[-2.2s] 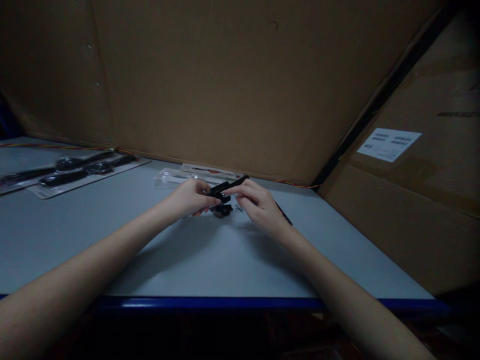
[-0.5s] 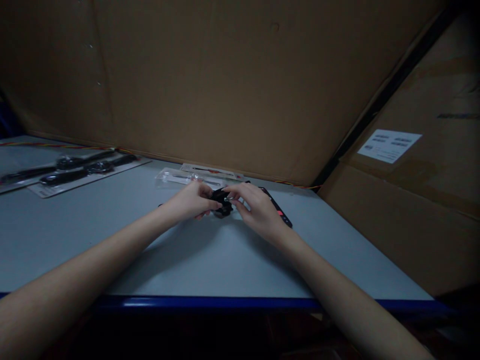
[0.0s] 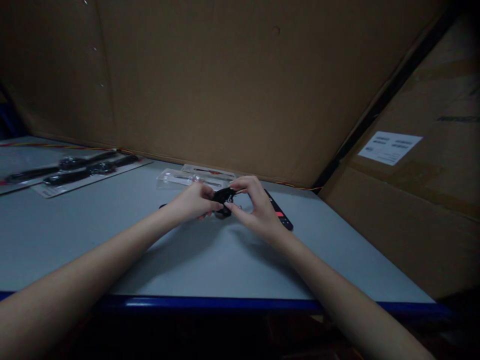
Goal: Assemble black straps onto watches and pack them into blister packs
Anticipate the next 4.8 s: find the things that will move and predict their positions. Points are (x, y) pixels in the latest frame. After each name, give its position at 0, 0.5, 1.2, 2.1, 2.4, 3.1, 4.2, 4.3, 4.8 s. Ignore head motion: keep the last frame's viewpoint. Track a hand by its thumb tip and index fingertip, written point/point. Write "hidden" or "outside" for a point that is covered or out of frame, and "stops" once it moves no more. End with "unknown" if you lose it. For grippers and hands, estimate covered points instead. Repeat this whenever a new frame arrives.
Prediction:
black spokeshave: (221, 196) (221, 195) (218, 191) (203, 184) (202, 184) (201, 201) (199, 207) stops
black spokeshave: (96, 169) (96, 169) (96, 169) (96, 169) (96, 169) (96, 169) (96, 169) (95, 165) (110, 166)
yellow and white backing card: (95, 176) (95, 176) (95, 176) (95, 176) (95, 176) (95, 176) (95, 176) (104, 164) (115, 161)
clear plastic blister shell: (95, 172) (95, 172) (95, 172) (95, 172) (95, 172) (95, 172) (95, 172) (99, 163) (115, 164)
small black cap plate with blade: (225, 198) (226, 200) (227, 197) (243, 196) (240, 199) (238, 202) stops
left hand: (223, 207)/(217, 210) (223, 209)/(216, 211) (222, 199)/(212, 204) (208, 186)/(204, 191) (207, 184)/(198, 189) (202, 198)/(190, 204) unknown
right hand: (232, 205)/(232, 190) (237, 198)/(233, 197) (228, 207)/(231, 208) (242, 196)/(248, 203) (238, 198)/(243, 207) (235, 199)/(249, 211) (237, 193)/(246, 206) stops

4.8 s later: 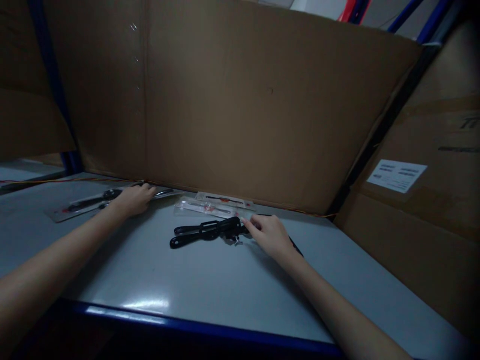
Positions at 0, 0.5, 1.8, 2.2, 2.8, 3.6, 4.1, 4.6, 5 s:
black spokeshave: (143, 196) (203, 190) (208, 212) (200, 210) (202, 205) (205, 199) (170, 188) (174, 192) (188, 195)
yellow and white backing card: (154, 200) (208, 202) (217, 219) (225, 217) (229, 214) (264, 197) (263, 202) (250, 203) (235, 204)
clear plastic blister shell: (149, 197) (205, 194) (210, 215) (206, 212) (206, 208) (198, 198) (181, 184) (185, 188) (200, 190)
left hand: (148, 198)/(155, 194) (198, 198)/(212, 192) (202, 214)/(211, 207) (193, 210)/(208, 205) (198, 215)/(203, 205) (182, 210)/(190, 199) (175, 190)/(180, 178) (182, 195)/(185, 185) (196, 200)/(199, 191)
right hand: (244, 220)/(252, 233) (256, 203)/(237, 209) (252, 209)/(268, 232) (261, 205)/(268, 219) (258, 224)/(252, 214) (290, 198)/(289, 193) (288, 205)/(289, 201) unknown

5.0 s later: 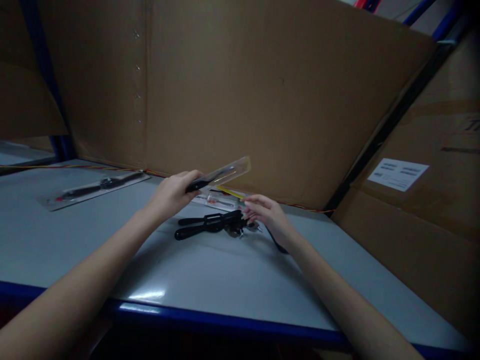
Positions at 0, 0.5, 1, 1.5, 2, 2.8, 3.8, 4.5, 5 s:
black spokeshave: (197, 185) (239, 206) (264, 206) (265, 211) (248, 224) (228, 219) (229, 215) (230, 210) (230, 207)
clear plastic blister shell: (208, 180) (247, 207) (214, 169) (207, 191) (198, 192) stops
small black cap plate with blade: hidden hidden (265, 206) (265, 210) (251, 229) (234, 224) (232, 217) (234, 213) (233, 210)
left hand: (200, 191)/(203, 182) (228, 212)/(239, 201) (206, 184)/(208, 168) (210, 192)/(212, 177) (247, 241)/(246, 242) (233, 228)/(230, 230) (229, 225)/(229, 229) (229, 220)/(232, 223) (230, 218)/(233, 217)
right hand: (248, 204)/(245, 201) (232, 210)/(228, 198) (267, 200)/(260, 197) (267, 208)/(261, 192) (252, 220)/(246, 192) (236, 228)/(232, 222) (235, 225)/(238, 224) (248, 210)/(246, 212) (242, 218)/(233, 221)

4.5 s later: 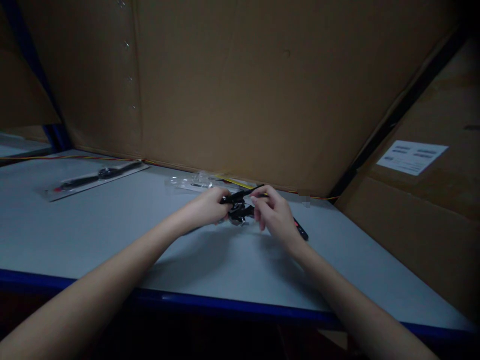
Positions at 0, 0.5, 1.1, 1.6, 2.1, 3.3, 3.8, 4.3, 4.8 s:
right hand: (251, 199)/(249, 200) (245, 207)/(236, 210) (249, 206)/(238, 202) (250, 207)/(237, 207) (251, 207)/(237, 200) (245, 214)/(241, 216) (246, 212)/(236, 213) (240, 213)/(238, 208) (239, 214)/(240, 206)

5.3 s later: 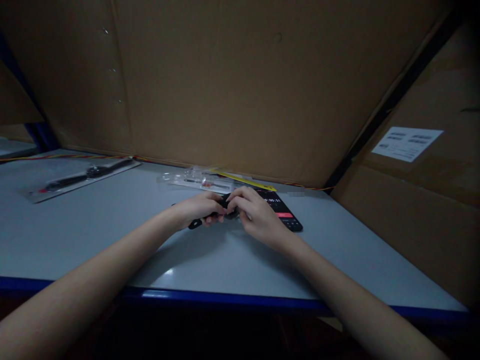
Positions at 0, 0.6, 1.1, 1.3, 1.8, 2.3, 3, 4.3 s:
black spokeshave: (224, 203) (224, 201) (224, 200) (224, 200) (223, 202) (218, 189) (229, 196) (207, 197)
small black cap plate with blade: hidden hidden (229, 203) (228, 201) (225, 196) (223, 192) (234, 201) (242, 217)
left hand: (226, 214)/(228, 213) (226, 213)/(227, 212) (226, 213)/(228, 212) (227, 213)/(229, 211) (224, 214)/(223, 213) (222, 197)/(220, 196) (234, 206)/(232, 206) (199, 196)/(194, 195)
right hand: (244, 211)/(229, 212) (237, 212)/(228, 211) (233, 210)/(231, 202) (232, 209)/(232, 210) (236, 209)/(229, 211) (249, 207)/(246, 208) (232, 199)/(240, 205) (240, 215)/(254, 222)

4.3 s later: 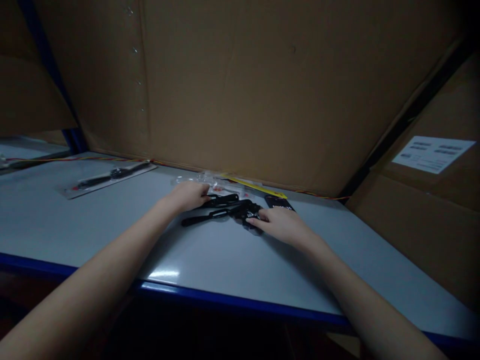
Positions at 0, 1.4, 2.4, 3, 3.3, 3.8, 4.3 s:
black spokeshave: (219, 200) (206, 199) stops
black spokeshave: (117, 174) (112, 167) (235, 176) (226, 168) (227, 174) (226, 169) (218, 163)
yellow and white backing card: (113, 181) (116, 171) (236, 177) (228, 177) (229, 181) (233, 180) (246, 180)
clear plastic blister shell: (113, 177) (114, 167) (235, 174) (225, 173) (225, 176) (223, 172) (215, 166)
left hand: (211, 199)/(205, 198) (129, 172)/(128, 172) (224, 152)/(233, 166) (215, 168)/(220, 164) (214, 170)/(215, 167) (208, 166)/(207, 161) (198, 161)/(197, 155)
right hand: (250, 219)/(263, 228) (251, 205)/(257, 212) (256, 200)/(259, 203) (283, 183)/(272, 180) (266, 194)/(267, 190) (271, 186)/(269, 186) (286, 184)/(285, 183)

